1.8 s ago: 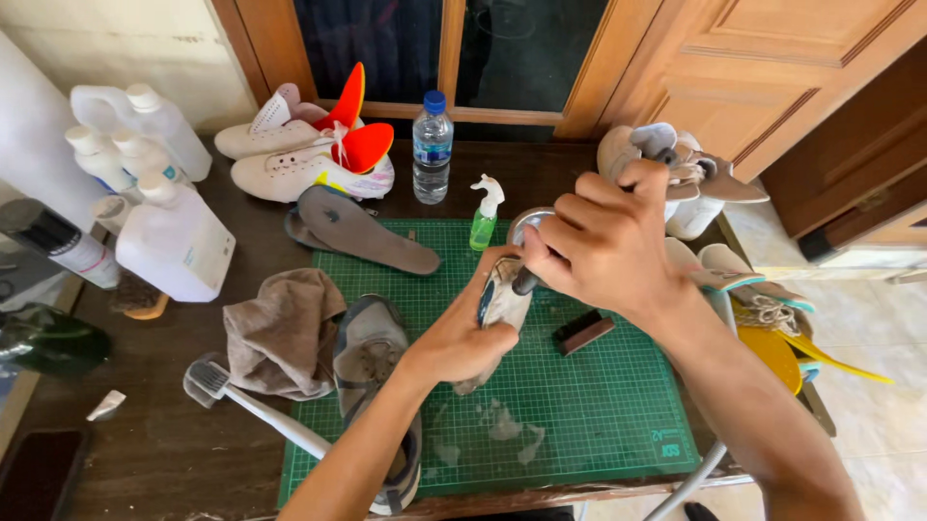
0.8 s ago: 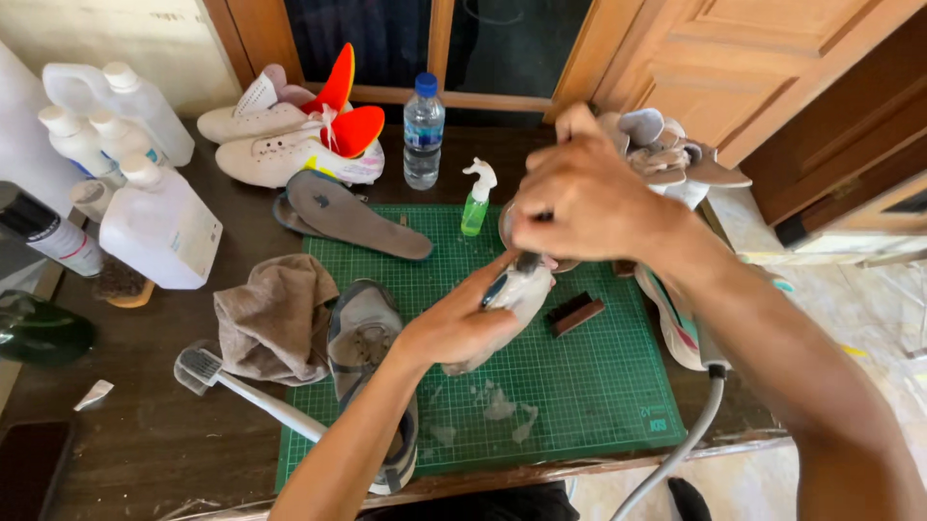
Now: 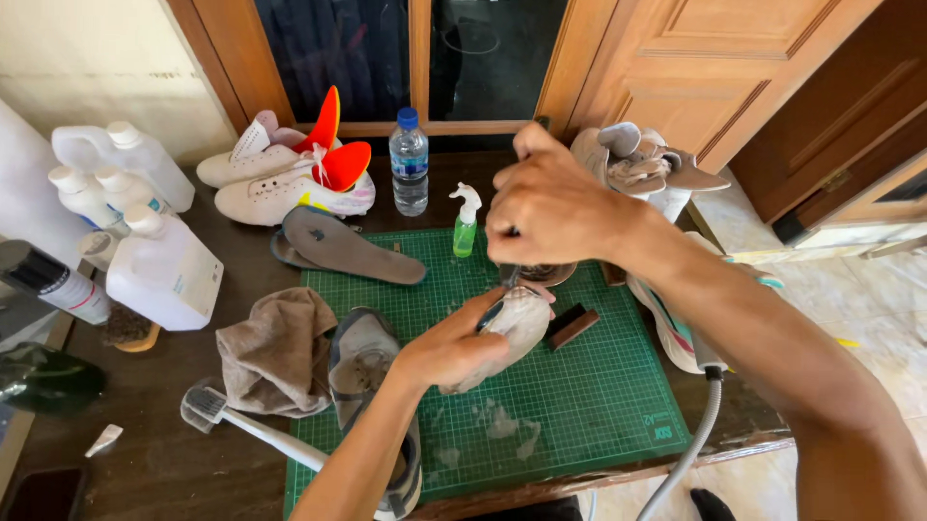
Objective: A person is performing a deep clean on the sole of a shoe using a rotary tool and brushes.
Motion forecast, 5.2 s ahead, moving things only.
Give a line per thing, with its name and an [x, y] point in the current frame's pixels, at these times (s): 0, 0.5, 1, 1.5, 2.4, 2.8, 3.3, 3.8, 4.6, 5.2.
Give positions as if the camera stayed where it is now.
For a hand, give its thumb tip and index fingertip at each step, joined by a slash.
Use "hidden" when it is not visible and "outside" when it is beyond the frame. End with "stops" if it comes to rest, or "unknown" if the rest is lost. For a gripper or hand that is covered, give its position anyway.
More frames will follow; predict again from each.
blue sneaker with cream sole: [511, 331] [500, 310] [493, 314] [484, 307] [486, 307] [475, 318] [459, 315] [441, 322] [450, 318] [450, 313]
small black-handled detailing brush: [514, 243] [518, 235] [510, 267] [516, 234] [506, 239] [522, 251] [501, 252] [495, 258] [490, 272] [487, 275]
left hand: [502, 350]/[544, 305] [504, 336]/[514, 275] [499, 329]/[510, 271] [488, 331]/[494, 267] [482, 335]/[491, 278] [473, 331]/[482, 278] [454, 323]/[449, 261] [443, 321]/[417, 252] [423, 283]/[448, 251] [412, 244]/[448, 239]
right hand: [466, 249]/[524, 255] [483, 222]/[525, 243] [480, 239]/[520, 258] [475, 237]/[510, 254] [488, 230]/[523, 261] [507, 229]/[531, 269] [487, 231]/[508, 269] [479, 234]/[494, 269] [477, 249]/[494, 282] [477, 246]/[493, 282]

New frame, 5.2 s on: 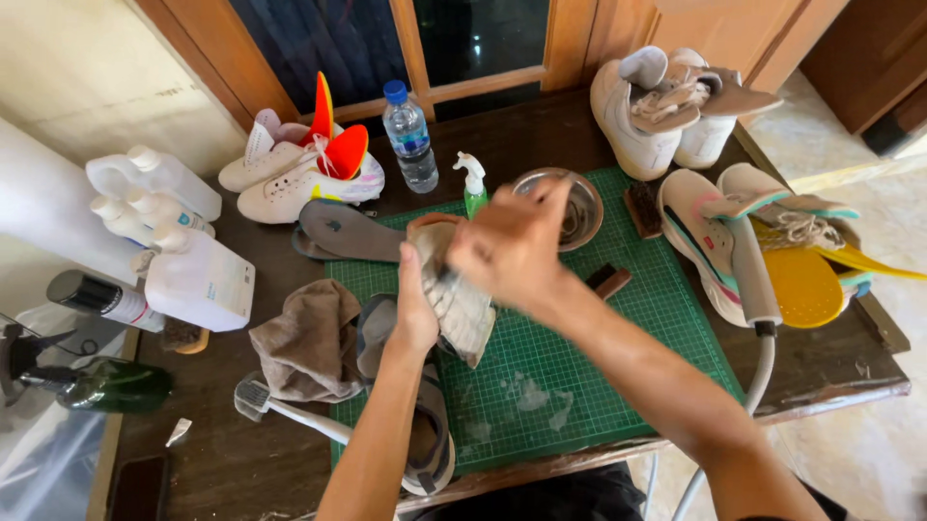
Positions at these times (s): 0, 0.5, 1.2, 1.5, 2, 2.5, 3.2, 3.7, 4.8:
blue sneaker with cream sole: [455, 294] [433, 287] [433, 300] [425, 290] [416, 283] [437, 294] [476, 324] [483, 321] [453, 323]
small black-handled detailing brush: [475, 255] [457, 292] [461, 281] [458, 298] [462, 305] [476, 290] [543, 297] [542, 295] [551, 304]
left hand: [401, 231]/[447, 217] [385, 240]/[437, 215] [399, 266]/[425, 219] [390, 262]/[431, 221] [375, 248]/[415, 213] [409, 246]/[388, 219] [476, 330]/[462, 309] [481, 321]/[471, 306] [438, 340]/[433, 310]
right hand: [459, 226]/[485, 261] [448, 248]/[473, 274] [454, 245]/[474, 275] [446, 260]/[466, 285] [444, 275]/[463, 299] [457, 260]/[487, 294] [530, 271]/[537, 317] [530, 268]/[535, 314] [549, 283]/[552, 318]

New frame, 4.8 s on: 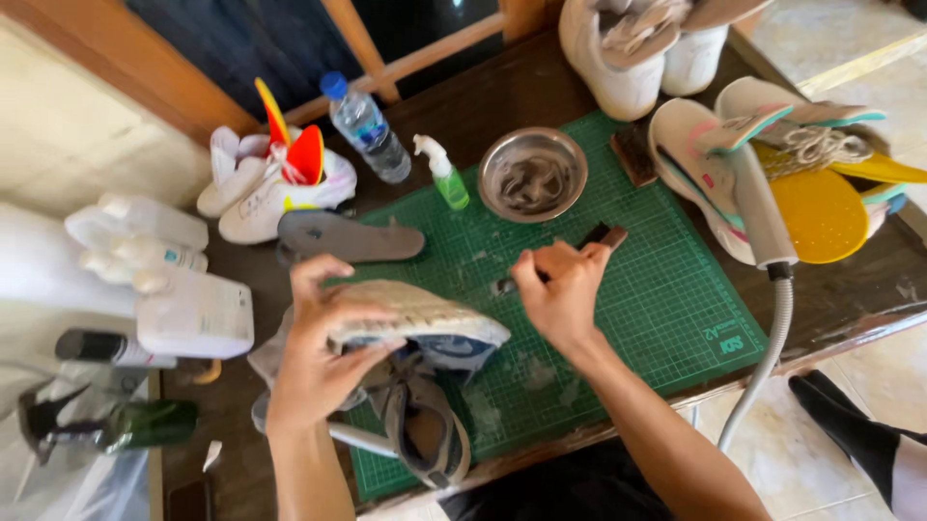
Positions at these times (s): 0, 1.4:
blue sneaker with cream sole: [416, 326] [415, 296]
small black-handled detailing brush: [530, 279] [452, 273]
left hand: [405, 344]/[389, 318] [420, 309]/[409, 245]
right hand: [524, 258]/[533, 295] [436, 247]/[468, 283]

